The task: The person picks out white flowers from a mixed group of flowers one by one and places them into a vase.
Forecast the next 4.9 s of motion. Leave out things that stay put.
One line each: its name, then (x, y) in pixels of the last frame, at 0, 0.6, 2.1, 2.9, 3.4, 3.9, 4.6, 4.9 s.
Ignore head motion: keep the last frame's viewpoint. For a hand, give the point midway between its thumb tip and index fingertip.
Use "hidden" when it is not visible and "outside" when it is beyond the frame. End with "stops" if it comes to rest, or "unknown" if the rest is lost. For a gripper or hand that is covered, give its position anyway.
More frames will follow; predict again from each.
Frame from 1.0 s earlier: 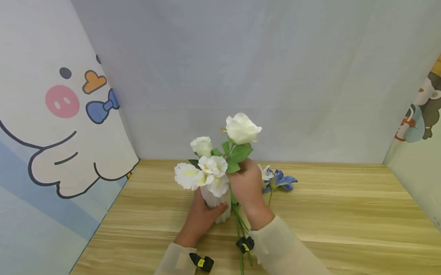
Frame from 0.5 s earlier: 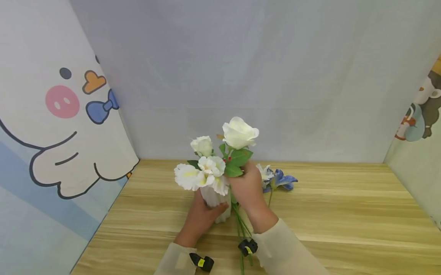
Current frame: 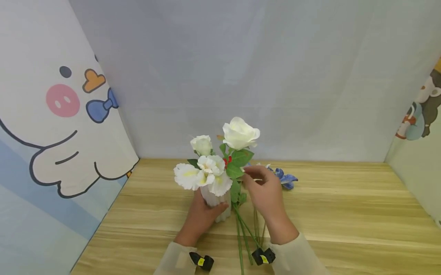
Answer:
white iris with thin stem: (263, 173) (263, 173) (256, 176) (259, 168) (262, 162) (264, 154) (283, 157) (292, 160)
right hand: (239, 170) (253, 181) (251, 196) (252, 191) (253, 186) (254, 183) (261, 176) (261, 175)

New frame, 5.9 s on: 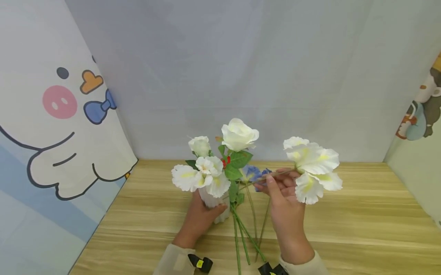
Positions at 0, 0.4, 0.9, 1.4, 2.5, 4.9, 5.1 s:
white iris with thin stem: (311, 167) (317, 159) (321, 150) (324, 149) (292, 151) (250, 169) (244, 169)
right hand: (264, 171) (269, 164) (270, 155) (269, 153) (247, 157) (244, 170) (235, 164)

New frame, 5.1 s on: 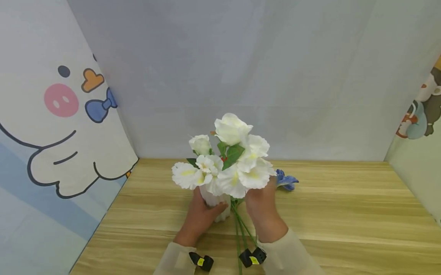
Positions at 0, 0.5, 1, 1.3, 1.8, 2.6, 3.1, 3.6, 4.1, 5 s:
white iris with thin stem: (248, 167) (236, 167) (229, 171) stops
white rose with leafy stem: hidden hidden hidden hidden hidden hidden (237, 199) (241, 196) (249, 185) (260, 158)
right hand: (239, 162) (227, 161) (223, 164) (225, 163) (233, 169) (247, 189) (241, 217) (246, 218) (251, 214) (254, 203)

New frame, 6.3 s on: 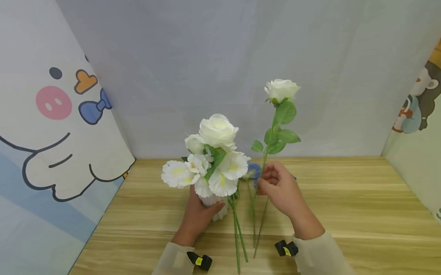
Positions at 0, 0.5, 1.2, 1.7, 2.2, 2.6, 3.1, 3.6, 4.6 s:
white rose with leafy stem: (278, 117) (278, 97) (319, 81) (309, 75) (306, 77) (296, 88) (271, 105) (260, 106) (264, 108)
right hand: (254, 173) (251, 157) (252, 137) (245, 135) (242, 135) (235, 143) (223, 154) (220, 156) (237, 132)

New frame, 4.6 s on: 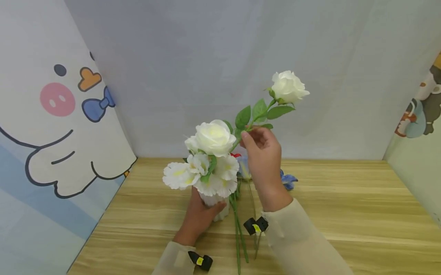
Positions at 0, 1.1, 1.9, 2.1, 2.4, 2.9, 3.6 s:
white rose with leafy stem: (268, 109) (247, 103) (243, 101) (245, 96) (231, 102) (228, 110) (237, 110)
right hand: (240, 132) (228, 133) (225, 132) (227, 128) (221, 132) (215, 140) (220, 138)

